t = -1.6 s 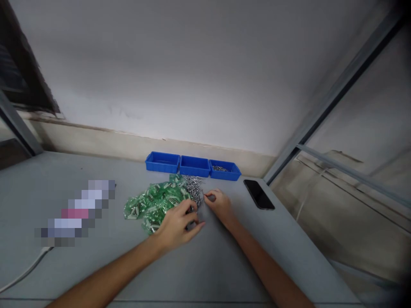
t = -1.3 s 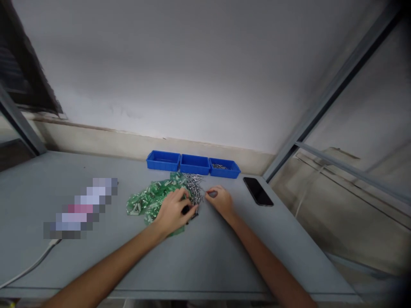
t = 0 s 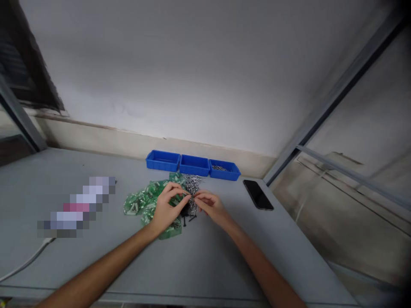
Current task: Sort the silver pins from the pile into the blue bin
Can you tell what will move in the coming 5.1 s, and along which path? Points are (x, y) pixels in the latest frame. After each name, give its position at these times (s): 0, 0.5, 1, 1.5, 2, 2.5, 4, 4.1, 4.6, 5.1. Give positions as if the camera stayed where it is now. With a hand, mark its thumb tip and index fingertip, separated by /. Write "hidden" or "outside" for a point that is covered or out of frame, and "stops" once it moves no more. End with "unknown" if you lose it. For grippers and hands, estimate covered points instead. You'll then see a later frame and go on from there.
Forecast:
silver pin: (192, 197) (208, 190) (227, 171) hidden hidden hidden hidden hidden hidden hidden
silver pin: hidden hidden hidden hidden hidden (206, 201) (192, 202) (192, 203) (200, 199) (222, 168)
left hand: (190, 195)/(190, 196) (191, 200)/(192, 192) (193, 207)/(197, 203) (188, 201)/(191, 196) (189, 202)/(193, 200) (188, 201)/(190, 200) (190, 199)/(189, 198) (190, 201)/(191, 201) (199, 212)/(198, 203) (199, 220)/(204, 222)
right hand: (195, 200)/(193, 203) (210, 186)/(208, 187) (229, 167)/(227, 168) (201, 205)/(198, 192) (202, 208)/(199, 197) (209, 205)/(207, 202) (192, 205)/(191, 206) (190, 208)/(190, 209) (202, 194)/(200, 197) (225, 168)/(223, 168)

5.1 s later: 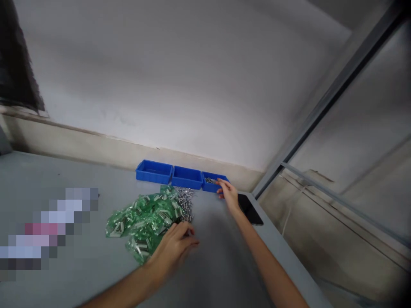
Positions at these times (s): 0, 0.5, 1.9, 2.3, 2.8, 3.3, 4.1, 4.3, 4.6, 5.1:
silver pin: hidden hidden (198, 202) (193, 211) (188, 220) (192, 211) hidden hidden hidden hidden
left hand: (194, 239)/(199, 242) (203, 292)/(201, 279) (185, 221)/(185, 221) (186, 217)/(185, 210) (187, 218)/(186, 221) (188, 219)/(186, 211) (191, 236)/(191, 234) (190, 234)/(190, 231) stops
right hand: (219, 182)/(216, 181) (199, 204)/(197, 194) (200, 200)/(200, 199) (195, 212)/(195, 212) (186, 225)/(186, 225) (199, 208)/(197, 208) (199, 214)/(198, 202) (200, 212)/(198, 203) (201, 211)/(197, 205) (201, 212)/(197, 208)

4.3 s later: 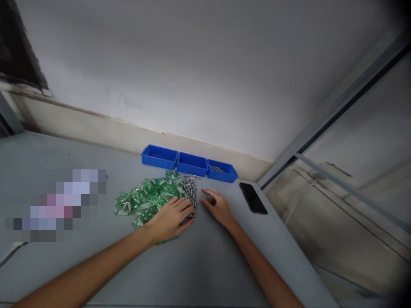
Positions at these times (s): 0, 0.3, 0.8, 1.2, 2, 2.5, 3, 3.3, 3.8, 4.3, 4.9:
silver pin: hidden hidden hidden hidden hidden (196, 207) (197, 205) (201, 202) (210, 189) (199, 203) (199, 203)
left hand: (194, 218)/(194, 216) (193, 217)/(194, 216) (193, 218)/(194, 216) (193, 219)/(195, 218) (191, 209)/(190, 209) (189, 207)/(190, 208) (192, 209)/(187, 214) (199, 208)/(191, 217) (202, 206)/(205, 200) (197, 204)/(198, 204) (195, 207)/(198, 206)
right hand: (204, 198)/(202, 190) (205, 198)/(202, 192) (205, 199)/(201, 195) (203, 201)/(201, 196) (197, 209)/(196, 202) (199, 209)/(199, 207) (200, 207)/(195, 203) (203, 201)/(203, 195) (212, 193)/(207, 192) (200, 204)/(196, 199) (203, 202)/(200, 202)

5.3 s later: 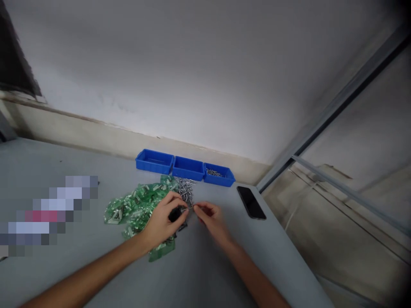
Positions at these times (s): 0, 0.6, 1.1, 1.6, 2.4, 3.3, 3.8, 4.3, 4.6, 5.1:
silver pin: (191, 207) (211, 176) hidden hidden hidden hidden hidden hidden hidden hidden
silver pin: hidden (197, 216) (196, 212) (186, 214) (211, 189) hidden hidden hidden hidden hidden
silver pin: hidden hidden hidden hidden hidden (189, 209) (187, 206) (187, 208) (198, 196) hidden
left hand: (186, 211)/(188, 209) (179, 204)/(183, 204) (188, 217)/(182, 215) (185, 211)/(185, 212) (182, 208)/(183, 210) (185, 212)/(178, 216) (183, 209)/(183, 203) (185, 209)/(182, 209) (183, 205)/(182, 204) (180, 204)/(180, 206)
right hand: (193, 208)/(191, 208) (213, 179)/(212, 175) (198, 212)/(197, 211) (186, 217)/(185, 212) (217, 183)/(214, 183) (191, 208)/(192, 208) (192, 206)/(191, 206) (189, 208)/(189, 209) (205, 192)/(203, 192) (205, 189)/(204, 185)

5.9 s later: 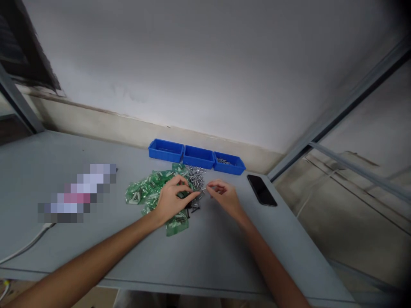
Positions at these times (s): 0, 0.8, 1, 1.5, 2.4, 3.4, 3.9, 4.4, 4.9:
silver pin: (204, 190) (197, 191) (199, 189) (226, 159) hidden hidden hidden hidden hidden
silver pin: hidden hidden hidden hidden hidden (209, 182) (203, 189) (200, 192) (199, 196)
left hand: (198, 192)/(193, 194) (197, 186)/(194, 186) (197, 187)/(195, 184) (191, 186)/(191, 186) (192, 184)/(189, 184) (193, 185)/(194, 184) (202, 193)/(204, 189) (200, 191)/(199, 192) (201, 199)/(200, 197)
right hand: (208, 188)/(207, 188) (196, 195)/(192, 196) (201, 188)/(200, 189) (227, 161)/(226, 158) (203, 189)/(203, 186) (212, 183)/(212, 184) (205, 190)/(202, 190) (200, 196)/(196, 197) (203, 194)/(202, 195)

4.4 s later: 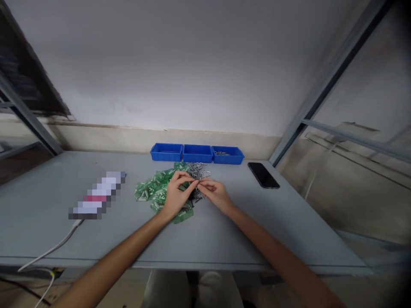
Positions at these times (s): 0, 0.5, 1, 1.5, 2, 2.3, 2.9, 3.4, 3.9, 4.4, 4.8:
silver pin: (198, 182) (198, 186) (203, 181) (199, 181) (216, 171) (226, 153) hidden hidden hidden hidden hidden
silver pin: hidden hidden hidden hidden hidden hidden (205, 183) (201, 183) (196, 187) (196, 181) (196, 183)
left hand: (197, 181)/(197, 182) (200, 188)/(199, 187) (201, 187)/(199, 184) (195, 180)/(194, 179) (190, 179)/(191, 178) (190, 180)/(192, 178) (199, 188)/(191, 190) (196, 185)/(198, 185) (200, 191)/(194, 189) (195, 182)/(194, 181) (195, 181)/(194, 180)
right hand: (198, 186)/(196, 187) (200, 184)/(200, 185) (204, 178)/(203, 180) (201, 182)/(201, 183) (220, 165)/(219, 166) (228, 150)/(226, 149) (208, 184)/(207, 183) (206, 181)/(205, 181) (199, 188)/(196, 186) (199, 185)/(196, 180) (198, 187)/(198, 187)

